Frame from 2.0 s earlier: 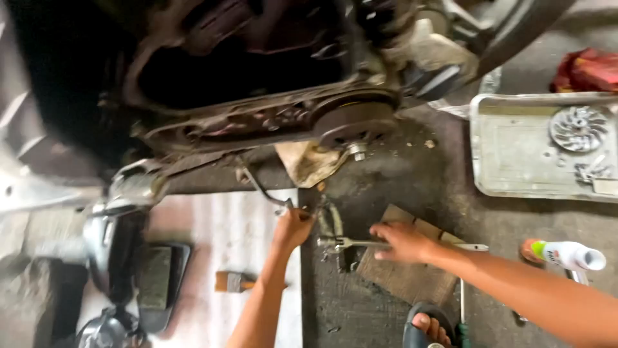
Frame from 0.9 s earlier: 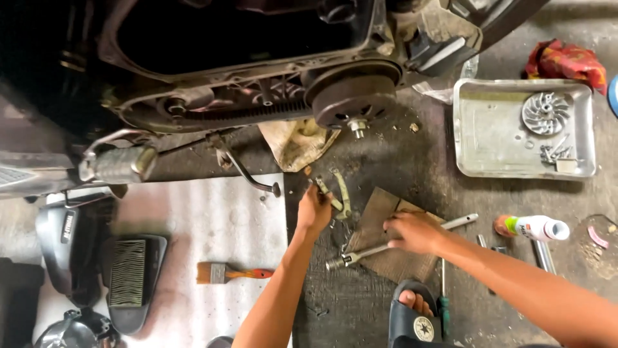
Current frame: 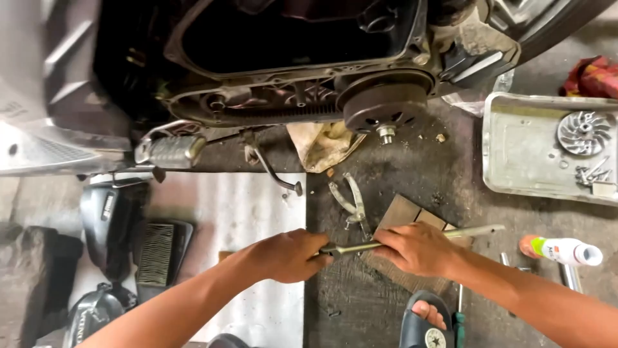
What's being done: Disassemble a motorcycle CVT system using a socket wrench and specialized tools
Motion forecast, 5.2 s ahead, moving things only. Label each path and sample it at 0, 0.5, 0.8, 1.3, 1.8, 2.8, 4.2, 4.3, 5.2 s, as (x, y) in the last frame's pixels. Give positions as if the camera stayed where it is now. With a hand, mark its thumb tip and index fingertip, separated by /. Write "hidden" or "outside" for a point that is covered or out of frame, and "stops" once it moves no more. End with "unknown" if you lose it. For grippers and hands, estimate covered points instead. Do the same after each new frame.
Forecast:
long steel breaker bar: (415, 239) (465, 255) (521, 303) (501, 309) (507, 284) (484, 295) (507, 280) (508, 281) (524, 279)
short silver socket: (317, 250) (346, 226) (395, 224) (400, 231) (407, 228) (419, 223) (432, 223) stops
black deep socket: (524, 267) (524, 267) (524, 267) (524, 267) (524, 267) (518, 262) (380, 217) (385, 221) (389, 241)
left hand: (327, 263)/(312, 260) (367, 244)/(353, 235) (413, 244)/(404, 234) (417, 249)/(404, 244) (355, 233)/(354, 225) (411, 234)/(426, 219) (384, 230)/(389, 206) (395, 235)/(393, 214) (390, 249)/(397, 227)
right hand: (375, 250)/(379, 244) (410, 249)/(422, 244) (451, 266)/(464, 270) (451, 278)/(461, 278) (501, 276)/(504, 278) (509, 268)/(522, 265) (482, 269)/(482, 276) (479, 273)/(482, 278) (482, 274)/(479, 256)

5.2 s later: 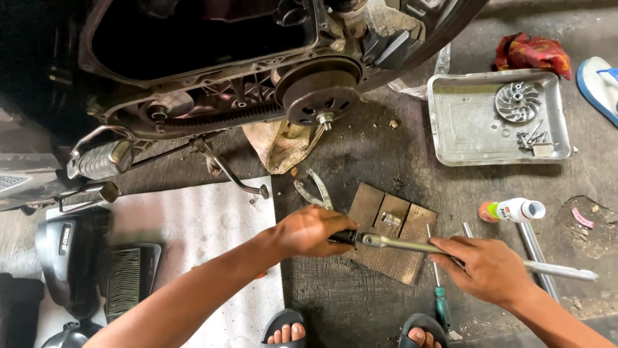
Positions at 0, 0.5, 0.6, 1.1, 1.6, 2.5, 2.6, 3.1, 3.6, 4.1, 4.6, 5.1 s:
long steel breaker bar: (473, 257) (455, 264) (451, 246) (467, 243) (465, 253) stops
black deep socket: (343, 237) (353, 215) (362, 197) (420, 191) (419, 192) (424, 202) stops
Y-shaped clutch holder tool: (317, 193) (317, 193) (317, 193) (323, 199) (323, 200) (352, 194) (364, 193) (361, 197) (324, 189) (335, 178) (360, 150) (350, 145)
steel pipe handle: (537, 259) (537, 259) (537, 259) (537, 259) (537, 259) (532, 286) (494, 279) (429, 249) (413, 264) (413, 226) (412, 194) (415, 191)
left hand: (349, 245)/(354, 223) (361, 229)/(352, 206) (361, 215)/(362, 183) (317, 208)/(314, 201) (318, 209)/(319, 203) (361, 214)/(352, 199) (373, 215)/(369, 193) (372, 227)/(355, 208) (350, 217)/(337, 225) (371, 233)/(349, 186) (408, 204)/(404, 209) (354, 143)/(351, 144)
right hand: (438, 259)/(433, 243) (422, 253)/(431, 263) (418, 232)/(422, 231) (454, 234)/(459, 230) (455, 244)/(459, 235) (535, 307)/(538, 290) (502, 300)/(503, 281) (437, 262)/(436, 246) (346, 239)/(359, 207) (366, 209)/(348, 188) (367, 161)/(352, 159) (346, 161)/(369, 181)

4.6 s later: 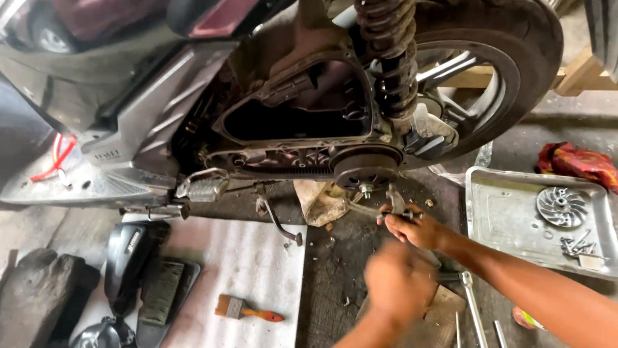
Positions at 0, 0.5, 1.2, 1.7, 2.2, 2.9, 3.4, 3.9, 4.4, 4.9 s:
Y-shaped clutch holder tool: (384, 208) (376, 202) (374, 199) (373, 201) (378, 206) (376, 202) (373, 198) (371, 197) (365, 198) (371, 194)
steel pipe handle: (425, 255) (427, 253) (430, 249) hidden hidden hidden (426, 242) (421, 237) (417, 235) (416, 236)
left hand: (419, 261)/(415, 265) (380, 201)/(378, 201) (393, 200)/(374, 196) (374, 199)/(374, 203) (391, 205)/(377, 199) (393, 201)/(381, 204) (388, 195)/(379, 205) (386, 196)/(376, 204) (365, 201)/(369, 194) (373, 187)/(379, 190)
right hand: (390, 219)/(376, 214) (371, 215)/(388, 236) (381, 214)/(380, 211) (391, 225)/(395, 232) (396, 230)/(402, 243) (393, 230)/(397, 232) (437, 226)/(440, 226) (448, 230)/(456, 230) (440, 191)/(441, 197) (375, 191)/(381, 183)

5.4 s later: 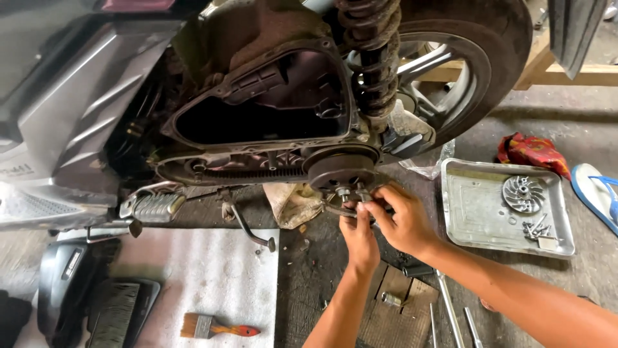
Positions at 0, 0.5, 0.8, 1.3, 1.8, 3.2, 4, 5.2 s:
steel pipe handle: (407, 244) (409, 246) (410, 244) (403, 249) (401, 245) (409, 223) (392, 217) (395, 218)
left hand: (364, 200)/(365, 201) (369, 199)/(369, 207) (375, 200)/(370, 210) (361, 198)/(361, 198) (370, 200)/(358, 207) (374, 187)/(331, 201) (373, 198)/(339, 190) (371, 198)/(344, 185)
right hand: (367, 201)/(371, 200) (375, 194)/(377, 192) (379, 181)/(382, 178) (369, 185)/(364, 174) (375, 184)/(377, 179) (420, 235)/(418, 223) (394, 205)/(389, 216) (393, 205)/(391, 207)

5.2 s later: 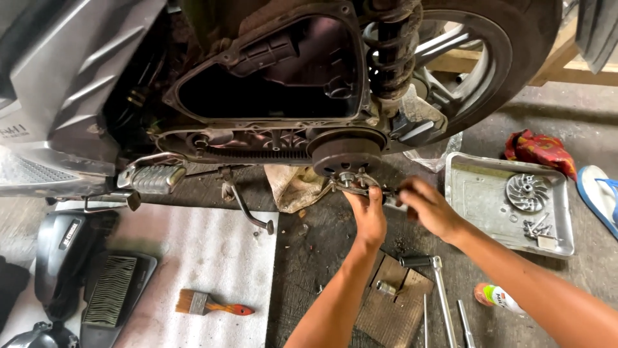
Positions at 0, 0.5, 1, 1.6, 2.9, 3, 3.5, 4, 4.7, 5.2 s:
Y-shaped clutch holder tool: (363, 187) (363, 187) (361, 188) (361, 190) (361, 187) (361, 187) (358, 183) (356, 184) (350, 180) (368, 179)
steel pipe handle: (398, 204) (394, 203) (392, 202) (395, 202) (396, 196) (397, 196) (401, 194) (390, 192) (401, 191) (412, 194)
left hand: (375, 183)/(348, 168) (375, 184)/(344, 169) (374, 185)/(351, 171) (376, 187)/(351, 174) (373, 185)/(360, 179) (374, 185)/(364, 176) (369, 186)/(349, 171) (385, 200)/(373, 180) (369, 214)/(363, 212) (412, 261)/(406, 259)
right hand: (397, 191)/(394, 193) (403, 178)/(398, 207) (399, 191)/(391, 196) (395, 184)/(395, 204) (405, 203)/(407, 194) (403, 204)/(406, 194) (400, 202)/(398, 178) (390, 180)/(382, 178) (435, 198)/(428, 192) (440, 302)/(452, 307)

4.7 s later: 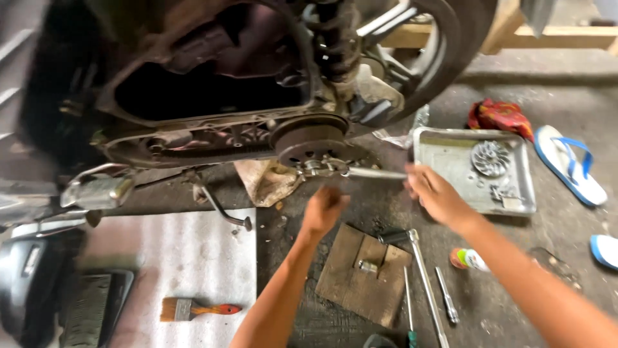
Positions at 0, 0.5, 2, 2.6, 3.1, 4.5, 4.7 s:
long steel breaker bar: (429, 288) (432, 285) (366, 215) (378, 206) (427, 202) (403, 203) (402, 206)
black deep socket: (394, 237) (401, 235) (308, 172) (319, 176) (333, 175) stops
Y-shaped clutch holder tool: (323, 167) (342, 164) stops
left hand: (348, 200)/(342, 198) (394, 241)/(389, 241) (336, 179)/(333, 197) (338, 191)/(330, 195) (330, 181)/(333, 190) (346, 191)/(336, 190) (336, 197)/(342, 200)
right hand: (409, 177)/(404, 172) (425, 278)/(437, 282) (379, 220)/(382, 207) (373, 216)/(376, 205) (379, 215)/(385, 212) (371, 216)/(365, 212) (377, 218)/(373, 212)

